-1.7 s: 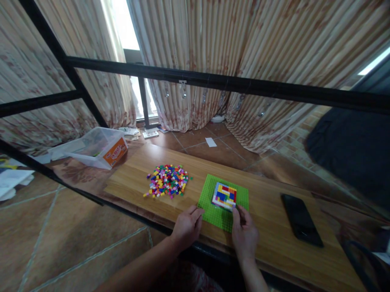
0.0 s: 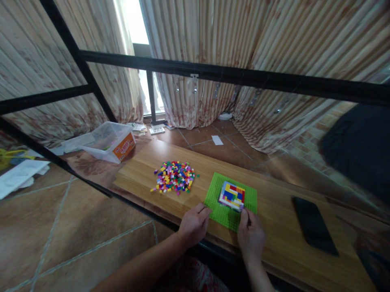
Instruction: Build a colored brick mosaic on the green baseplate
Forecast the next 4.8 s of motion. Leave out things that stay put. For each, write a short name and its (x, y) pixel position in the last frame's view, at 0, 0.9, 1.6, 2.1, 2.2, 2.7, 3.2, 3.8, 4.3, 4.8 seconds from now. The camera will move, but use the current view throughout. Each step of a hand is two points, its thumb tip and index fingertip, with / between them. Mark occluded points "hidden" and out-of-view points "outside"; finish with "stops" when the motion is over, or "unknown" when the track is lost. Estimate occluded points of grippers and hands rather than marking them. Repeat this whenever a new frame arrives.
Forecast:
small yellow brick: hidden hidden hidden (214, 210) (227, 204) (244, 203) (244, 204) (243, 201) (243, 202) (239, 203)
left hand: (208, 216)/(213, 214) (201, 213)/(207, 209) (170, 189)/(171, 188) (218, 204)/(220, 205) (229, 204)/(231, 205) (240, 206)/(240, 204) (237, 205)/(240, 204) (235, 205)/(240, 197) (234, 210)/(239, 199) (193, 200)/(196, 195)
right hand: (244, 212)/(241, 208) (244, 212)/(242, 210) (246, 211)/(241, 208) (246, 211)/(240, 207) (246, 211)/(239, 207) (246, 211)/(239, 207) (247, 211)/(239, 207) (243, 206)/(239, 205) (242, 203)/(238, 207) (250, 207)/(240, 214)

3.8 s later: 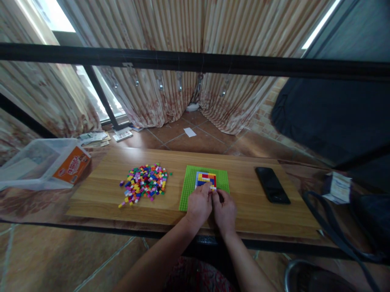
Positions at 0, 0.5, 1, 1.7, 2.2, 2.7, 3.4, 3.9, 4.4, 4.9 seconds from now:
small black brick: hidden hidden hidden hidden (180, 190) (210, 189) stops
left hand: (209, 193)/(212, 184) (209, 198)/(212, 186) (168, 203)/(170, 196) (158, 193)/(159, 189) (178, 192)/(183, 191) (209, 191)/(211, 193) (207, 190)/(208, 193) (207, 191)/(209, 194) (159, 197)/(164, 195) (147, 185)/(148, 183)
right hand: (215, 192)/(213, 192) (214, 189)/(213, 193) (221, 191)/(216, 199) (219, 193)/(217, 199) (218, 192)/(216, 197) (218, 192)/(214, 196) (213, 188)/(214, 193) (213, 188)/(213, 193) (220, 192)/(217, 199) (219, 193)/(217, 200)

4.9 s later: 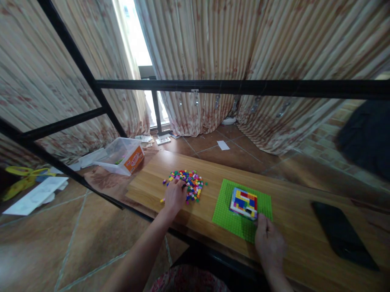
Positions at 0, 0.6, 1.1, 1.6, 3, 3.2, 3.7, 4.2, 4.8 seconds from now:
small black brick: hidden (223, 207) (247, 206) (249, 208) stops
left hand: (186, 187)/(186, 185) (223, 209)/(230, 210) (245, 212)/(252, 204) (246, 211)/(250, 205) (239, 209)/(244, 200) (243, 221)/(249, 210) (242, 226)/(249, 212) (246, 240)/(249, 209) (247, 245)/(247, 209)
right hand: (261, 217)/(255, 224) (262, 215)/(254, 221) (263, 214)/(253, 220) (254, 212)/(251, 215) (269, 213)/(253, 219) (270, 216)/(254, 217) (266, 217)/(254, 217) (264, 217)/(254, 222) (262, 218)/(256, 226)

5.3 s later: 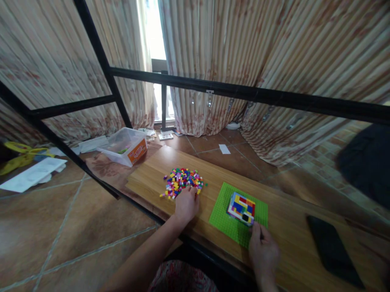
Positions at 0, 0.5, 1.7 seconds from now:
left hand: (196, 196)/(197, 196) (198, 194)/(199, 195) (239, 211)/(242, 212)

